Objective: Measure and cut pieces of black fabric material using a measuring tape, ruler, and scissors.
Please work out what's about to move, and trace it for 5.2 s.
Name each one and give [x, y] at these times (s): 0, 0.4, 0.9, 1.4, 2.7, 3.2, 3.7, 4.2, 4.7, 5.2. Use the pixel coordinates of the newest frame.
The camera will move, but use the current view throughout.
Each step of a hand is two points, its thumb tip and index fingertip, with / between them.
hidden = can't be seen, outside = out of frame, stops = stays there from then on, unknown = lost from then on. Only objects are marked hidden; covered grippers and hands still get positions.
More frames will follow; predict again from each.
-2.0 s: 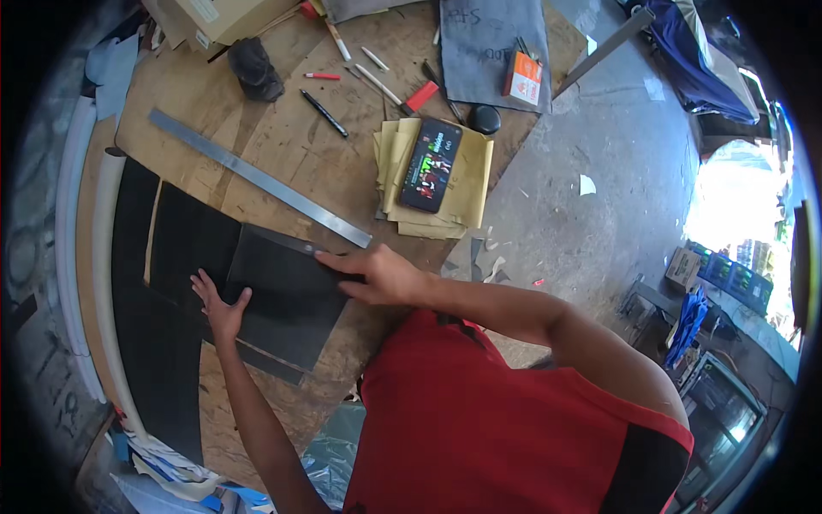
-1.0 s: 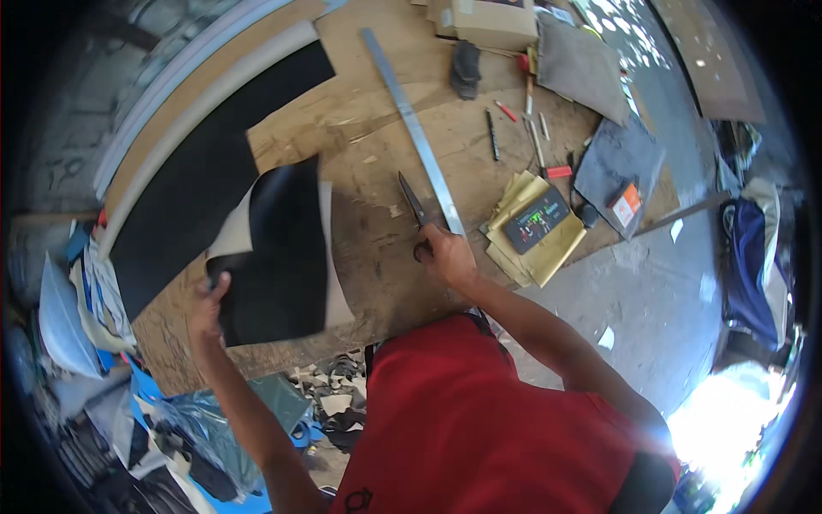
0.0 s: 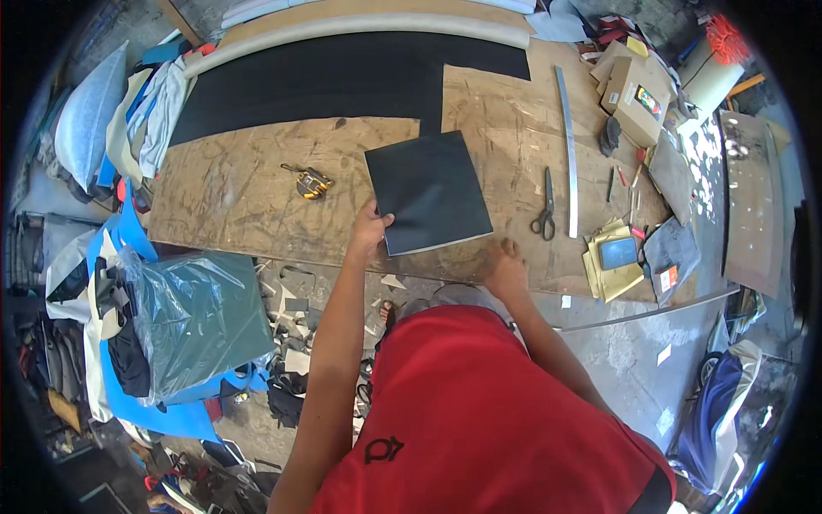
square black fabric pieces: [429, 193] [409, 213] [320, 272] [190, 306] [98, 295] [103, 295] [108, 296] stops
yellow and black tape measure: [311, 184] [311, 184] [311, 184] [311, 184] [311, 184] [326, 184] [444, 164] [586, 163] hidden hidden
roll of black fabric: [340, 72] [340, 72] [340, 72] [340, 72] [340, 72] [340, 72] [340, 72] [340, 72] [366, 102] [389, 109]
left hand: [390, 221]/[391, 201] [368, 237]/[372, 218] [281, 263]/[285, 244] [153, 307]/[152, 296] [100, 312]/[99, 322] [229, 223]/[218, 206] [316, 216]/[306, 195] [325, 149]/[312, 127] [285, 113]/[267, 109] [325, 142]/[303, 127]
right hand: [484, 266]/[494, 244] [482, 277]/[498, 243] [501, 217]/[505, 220] [327, 257]/[325, 239] [303, 251]/[313, 236] [323, 195]/[337, 168] [431, 177]/[450, 152] [584, 170]/[593, 166] [451, 28]/[461, 18] [498, 59]/[514, 60]

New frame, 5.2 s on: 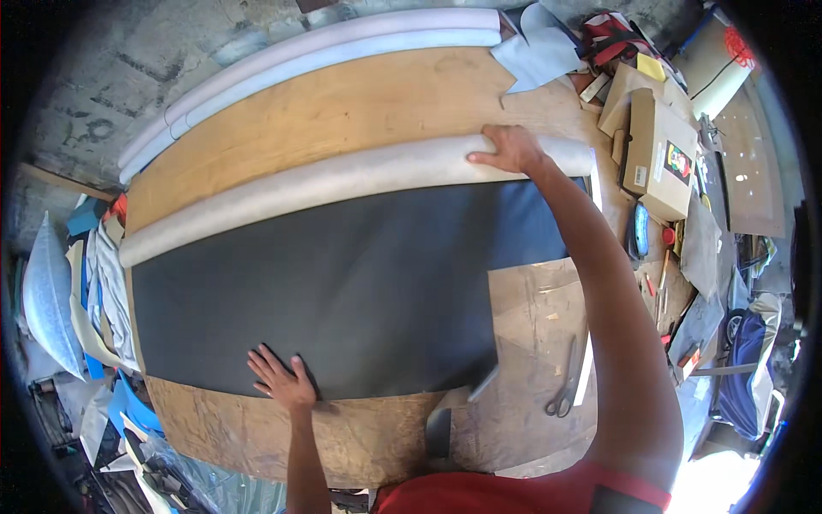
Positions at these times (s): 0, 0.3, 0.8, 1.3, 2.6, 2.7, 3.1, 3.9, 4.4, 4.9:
black-handled scissors: [565, 385] [565, 385] [565, 385] [565, 385] [565, 385] [565, 385] [565, 385] [565, 385] [557, 376] [550, 407]
roll of black fabric: [347, 270] [352, 283] [317, 279] [289, 299] [259, 365] [257, 374] [283, 397] [376, 461] stops
left hand: [293, 359]/[261, 348] [311, 373]/[275, 363] [322, 361]/[283, 354] [216, 406]/[214, 404] [170, 377]/[169, 386] [167, 386]/[167, 396] [168, 415]/[167, 428] [393, 412]/[361, 393] [463, 473]/[457, 455] [461, 461]/[455, 455]
right hand: [473, 157]/[494, 143] [476, 187]/[484, 147] [440, 142]/[443, 116] [473, 406]/[486, 386] [499, 462]/[499, 449] [497, 467]/[496, 452] [484, 485]/[486, 473] [507, 462]/[511, 456] [540, 378]/[547, 374] [555, 421]/[557, 407]

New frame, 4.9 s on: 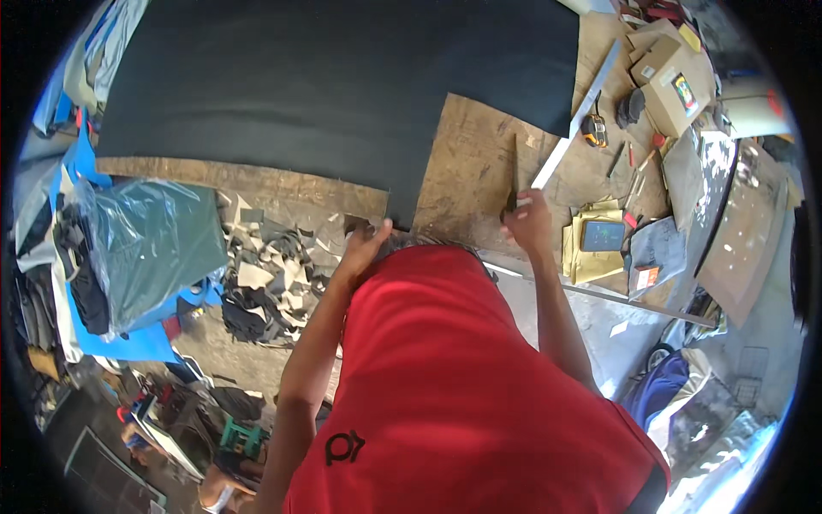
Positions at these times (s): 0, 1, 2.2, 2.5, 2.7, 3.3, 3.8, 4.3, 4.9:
black-handled scissors: [515, 180] [462, 209] [514, 189] [499, 187] [504, 198] stops
roll of black fabric: [321, 77] [321, 77] [321, 77] [321, 77] [321, 77] [365, 37] [336, 66] [352, 62] [355, 40]
small black fabric strip: [401, 212] [408, 210] [243, 302] [234, 322] hidden hidden hidden hidden hidden
left hand: [386, 228]/[380, 231] [399, 221]/[393, 214] [242, 298]/[242, 314] [242, 326]/[222, 326] [242, 238]/[207, 229] [329, 137]/[299, 114] [348, 148]/[308, 127] [364, 154]/[333, 125] [351, 168]/[322, 133]
right hand: [511, 216]/[517, 202] [487, 223]/[461, 204] [524, 230]/[525, 205] [511, 223]/[505, 204] [525, 204]/[524, 205] [562, 22]/[566, 11] [558, 4]/outside outside [582, 171]/[588, 165]

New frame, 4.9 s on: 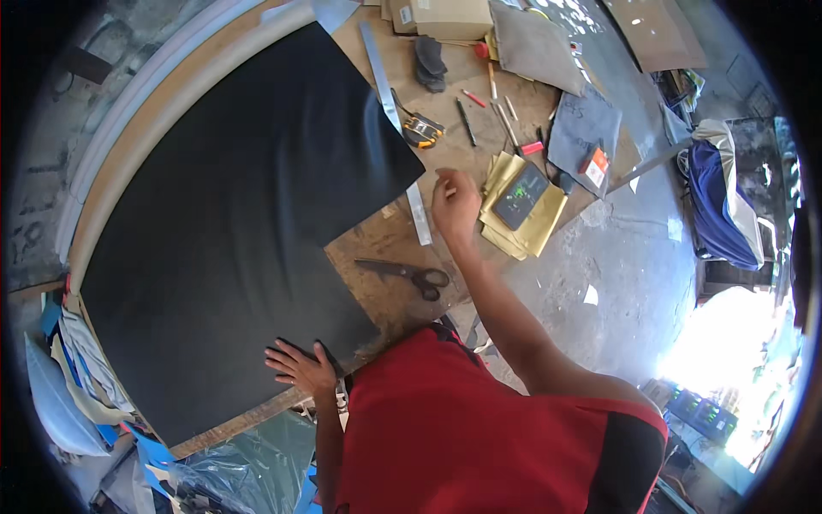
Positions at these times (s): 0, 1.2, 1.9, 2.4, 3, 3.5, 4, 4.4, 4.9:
yellow and black tape measure: [421, 131] [321, 377] [264, 410] [263, 489] [207, 451] [210, 445] stops
black pen: [466, 123] [481, 107] [242, 428] [125, 408] [174, 420] [153, 396] stops
left hand: [314, 344]/[277, 343] [296, 390]/[305, 367] [237, 452]/[240, 445] [258, 489]/[263, 491] [190, 459]/[197, 459] [190, 454]/[198, 457] [195, 456]/[204, 460] [191, 450]/[198, 452] [193, 450]/[200, 452]
right hand: [441, 184]/[440, 173] [474, 117]/[477, 98] [244, 441]/[227, 439] [133, 421]/[123, 415] [172, 428]/[167, 427] [154, 408]/[146, 399] stops

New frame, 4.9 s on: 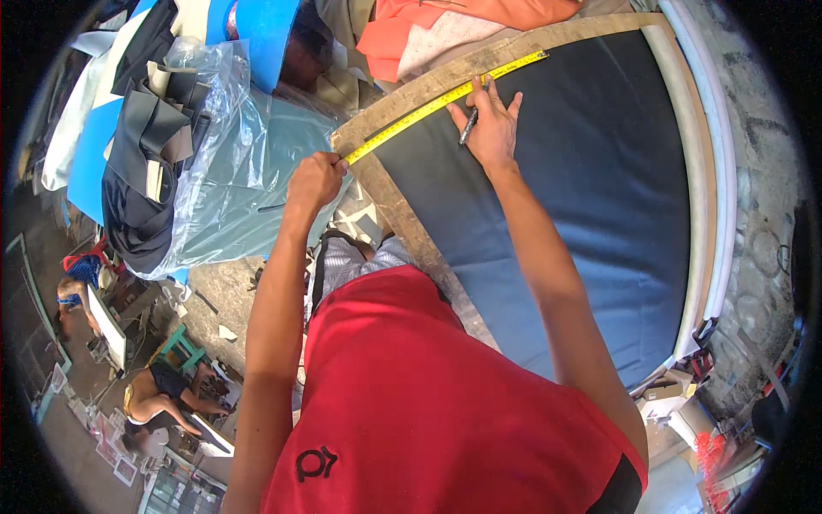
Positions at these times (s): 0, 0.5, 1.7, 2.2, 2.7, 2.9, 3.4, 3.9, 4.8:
yellow and black tape measure: [334, 168] [328, 170] [355, 208] [366, 204] [363, 206] [363, 206] [357, 207] [352, 206] [357, 97]
black pen: [470, 122] [597, 87] [574, 194] [557, 273] [581, 222] [609, 177] [603, 121] [598, 96] [423, 206]
left hand: [342, 164]/[337, 175] [336, 168]/[331, 175] [360, 206]/[355, 215] [372, 203]/[362, 209] [371, 204]/[363, 212] [370, 203]/[361, 212] [361, 207]/[353, 216] [357, 205]/[349, 213] [357, 101]/[352, 93]
right hand: [450, 108]/[468, 88] [590, 72]/[581, 63] [571, 181]/[580, 173] [551, 260]/[572, 258] [585, 210]/[586, 202] [599, 163]/[605, 159] [588, 110]/[585, 111] [586, 98]/[585, 99] [424, 190]/[434, 188]

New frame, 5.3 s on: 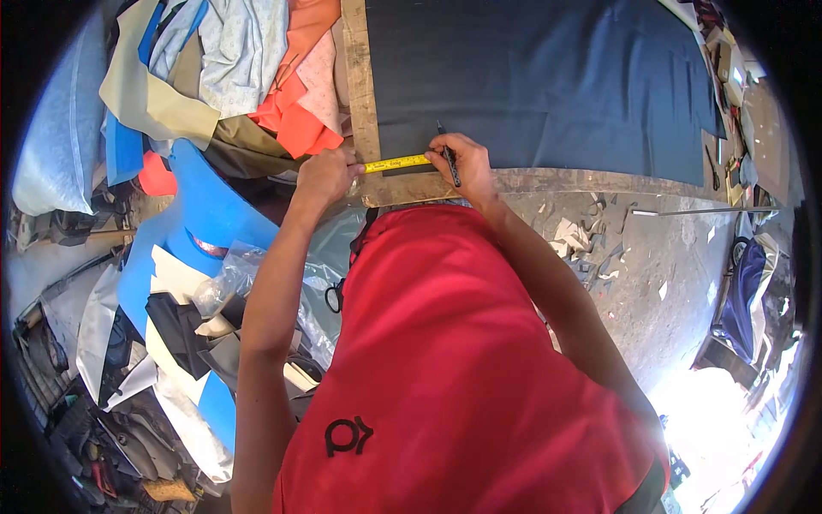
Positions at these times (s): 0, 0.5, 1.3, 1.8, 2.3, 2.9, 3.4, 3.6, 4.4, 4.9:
yellow and black tape measure: [352, 170] [350, 171] [351, 171] [351, 171] [350, 174] [351, 173] [349, 175] [348, 175] [335, 30] [334, 30]
black pen: [450, 159] [446, 162] [497, 155] [466, 175] [467, 175] [468, 177] [460, 180] [454, 183] [465, 130] [470, 69]
left hand: [356, 171]/[347, 172] [355, 170]/[347, 173] [355, 170]/[347, 173] [353, 171]/[348, 174] [353, 172]/[346, 176] [352, 172]/[347, 177] [351, 173]/[346, 177] [350, 174]/[347, 178] [338, 25]/[333, 30] [339, 27]/[334, 32]
right hand: [432, 156]/[433, 146] [429, 157]/[432, 148] [479, 139]/[472, 137] [451, 172]/[454, 171] [451, 174]/[456, 174] [452, 173]/[457, 173] [444, 172]/[451, 173] [442, 170]/[447, 170] [455, 126]/[452, 105] [456, 60]/[456, 51]

